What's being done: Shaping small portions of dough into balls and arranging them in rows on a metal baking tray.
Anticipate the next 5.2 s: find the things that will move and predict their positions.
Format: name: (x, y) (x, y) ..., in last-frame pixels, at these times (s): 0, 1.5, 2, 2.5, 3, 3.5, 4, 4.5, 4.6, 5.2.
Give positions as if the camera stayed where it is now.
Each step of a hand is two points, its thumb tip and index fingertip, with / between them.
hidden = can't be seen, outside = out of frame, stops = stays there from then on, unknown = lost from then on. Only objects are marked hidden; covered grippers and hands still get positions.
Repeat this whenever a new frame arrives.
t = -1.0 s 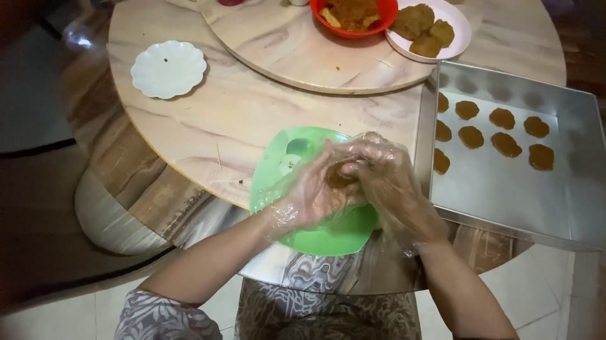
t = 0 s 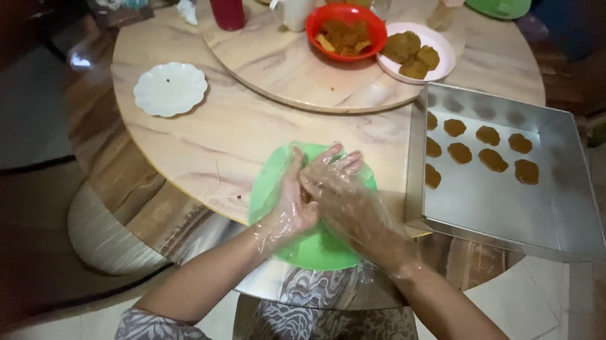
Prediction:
small piece of brown dough: (307, 194) (322, 193) (312, 189) (303, 186) (307, 175) (297, 184) (297, 184) (292, 186) (291, 184) (295, 192)
left hand: (296, 136)/(342, 141) (295, 149)/(346, 169) (278, 145)/(333, 143) (270, 140)/(324, 132) (276, 129)/(327, 124) (264, 131)/(323, 122) (258, 136)/(317, 122) (250, 138)/(310, 119) (251, 139)/(309, 119) (272, 138)/(321, 125)
right hand: (319, 187)/(300, 175) (304, 211)/(302, 178) (306, 209)/(298, 186) (314, 207)/(306, 168) (303, 193)/(311, 173) (318, 217)/(301, 181) (317, 212)/(313, 174) (311, 198)/(313, 169) (306, 198)/(308, 171) (302, 193)/(299, 183)

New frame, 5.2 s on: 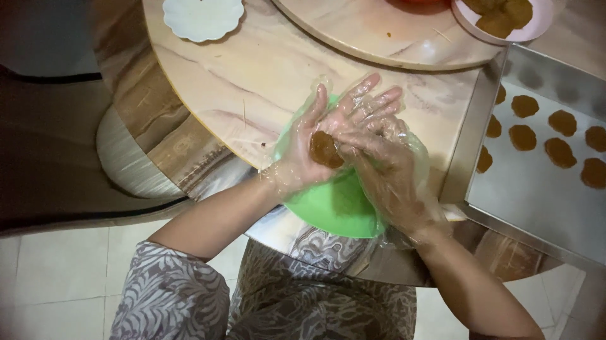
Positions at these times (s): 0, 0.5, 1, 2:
small piece of brown dough: (327, 149) (327, 157) (334, 161) (341, 160)
left hand: (311, 83)/(372, 75) (312, 83)/(385, 91) (325, 91)/(384, 110) (323, 99)/(363, 130)
right hand: (335, 152)/(334, 141) (337, 162)/(325, 136) (358, 154)/(342, 143) (390, 150)/(393, 112)

